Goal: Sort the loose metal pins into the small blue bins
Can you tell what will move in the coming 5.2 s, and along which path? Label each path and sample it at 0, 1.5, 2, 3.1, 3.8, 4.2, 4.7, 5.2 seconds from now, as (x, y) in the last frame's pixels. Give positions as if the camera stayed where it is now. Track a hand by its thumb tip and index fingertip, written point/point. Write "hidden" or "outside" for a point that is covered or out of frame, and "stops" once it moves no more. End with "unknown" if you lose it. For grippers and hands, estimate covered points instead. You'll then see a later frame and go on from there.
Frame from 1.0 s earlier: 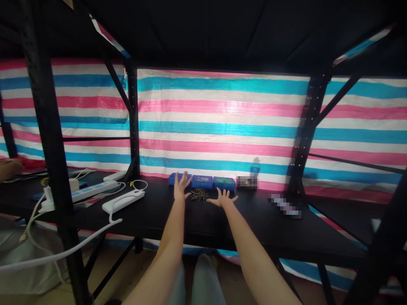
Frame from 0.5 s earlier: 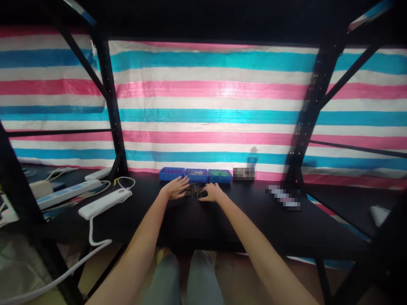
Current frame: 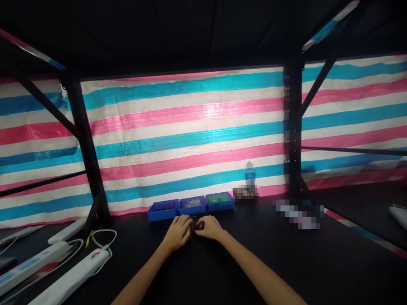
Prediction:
metal pin: hidden (194, 223) (194, 224) (195, 225) (194, 221) (193, 221) (163, 206) hidden
left hand: (190, 229)/(194, 224) (194, 226)/(196, 225) (193, 224)/(193, 227) (194, 225)/(194, 224) (193, 223)/(194, 223) (190, 222)/(191, 223) (163, 208)/(160, 206) (174, 213)/(175, 206)
right hand: (197, 233)/(197, 228) (196, 223)/(195, 222) (196, 224)/(194, 221) (195, 229)/(195, 231) (197, 220)/(196, 223) (197, 219)/(197, 223) (196, 222)/(195, 225) (192, 236)/(194, 223)

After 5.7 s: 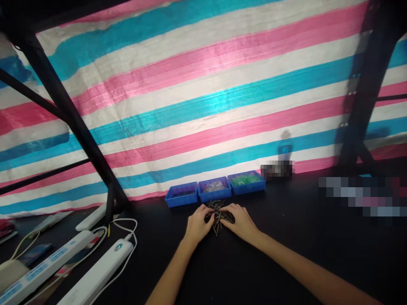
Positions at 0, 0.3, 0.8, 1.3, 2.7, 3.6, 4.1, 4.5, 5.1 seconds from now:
metal pin: hidden hidden hidden hidden (221, 210) (219, 211) (219, 208) (220, 214) (213, 206)
left hand: (214, 214)/(217, 213) (215, 216)/(219, 215) (217, 218)/(220, 216) (216, 218)/(219, 216) (218, 214)/(219, 212) (219, 212)/(220, 213) (218, 211)/(220, 210) (222, 216)/(223, 215) (212, 207)/(212, 207)
right hand: (223, 220)/(220, 212) (224, 220)/(221, 217) (224, 219)/(222, 216) (225, 218)/(220, 215) (225, 208)/(225, 211) (223, 214)/(221, 214) (224, 209)/(224, 211) (222, 213)/(222, 215) (223, 212)/(222, 215)

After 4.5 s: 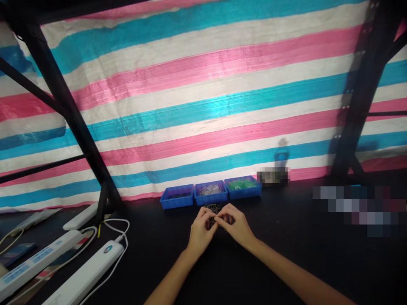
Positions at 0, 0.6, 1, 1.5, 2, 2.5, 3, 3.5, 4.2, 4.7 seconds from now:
metal pin: (216, 218) (209, 209) (191, 201) (176, 194) hidden hidden hidden hidden hidden hidden
left hand: (218, 220)/(218, 219) (208, 210)/(208, 210) (191, 201)/(189, 200) (177, 196)/(173, 193) (203, 209)/(206, 212) (211, 222)/(212, 219) (212, 222)/(215, 221) (212, 224)/(215, 220) (211, 222)/(211, 221) (219, 222)/(220, 219)
right hand: (218, 217)/(218, 219) (219, 216)/(217, 219) (216, 224)/(214, 227) (214, 232)/(212, 235) (214, 238)/(209, 220) (217, 232)/(213, 219) (219, 227)/(215, 221) (221, 223)/(217, 222) (222, 218)/(216, 217) (222, 219)/(217, 212)

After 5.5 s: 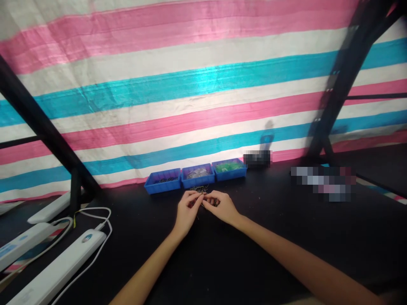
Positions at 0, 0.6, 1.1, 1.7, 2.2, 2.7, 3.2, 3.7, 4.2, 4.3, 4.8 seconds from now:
metal pin: (203, 196) (202, 196) (203, 200) (172, 183) hidden hidden hidden hidden hidden hidden hidden
left hand: (203, 197)/(206, 195) (201, 196)/(202, 197) (208, 205)/(209, 205) (174, 184)/(173, 181) (176, 185)/(168, 175) (199, 209)/(201, 206) (204, 205)/(205, 206) (195, 215)/(204, 203) (203, 208)/(205, 203) (203, 206)/(204, 203) (202, 199)/(203, 198)
right hand: (205, 202)/(204, 202) (206, 199)/(203, 202) (205, 200)/(201, 199) (205, 201)/(201, 202) (201, 213)/(196, 204) (203, 215)/(197, 206) (207, 208)/(203, 207) (208, 205)/(204, 206) (207, 202)/(203, 201) (207, 201)/(203, 199) (207, 198)/(203, 197)

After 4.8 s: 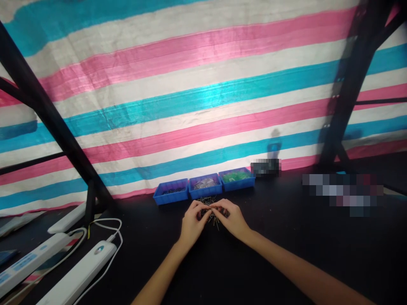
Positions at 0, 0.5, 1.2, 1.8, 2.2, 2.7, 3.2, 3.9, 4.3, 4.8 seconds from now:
metal pin: (211, 208) (214, 209) (184, 194) hidden hidden hidden hidden hidden hidden hidden
left hand: (211, 211)/(211, 209) (212, 209)/(212, 210) (185, 195)/(183, 193) (179, 191)/(173, 185) (195, 205)/(194, 208) (205, 218)/(206, 216) (200, 220)/(198, 220) (197, 224)/(200, 222) (205, 225)/(205, 221) (204, 225)/(200, 224)
right hand: (215, 210)/(211, 208) (213, 214)/(212, 223) (215, 213)/(209, 212) (210, 231)/(203, 226) (209, 234)/(199, 234) (212, 224)/(205, 225) (215, 220)/(209, 221) stops

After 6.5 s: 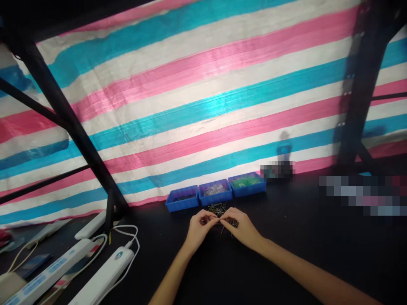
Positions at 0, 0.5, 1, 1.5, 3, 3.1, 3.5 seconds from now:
metal pin: (219, 219) (186, 201) hidden hidden hidden hidden hidden
left hand: (218, 220)/(217, 219) (186, 202)/(184, 200) (220, 218)/(220, 211) (223, 224)/(223, 224) (224, 221)/(226, 220) stops
right hand: (223, 222)/(221, 224) (225, 224)/(221, 224) (228, 228)/(225, 215) (228, 226)/(227, 216) (235, 231)/(234, 219) (235, 229)/(234, 220) (238, 226)/(237, 217)

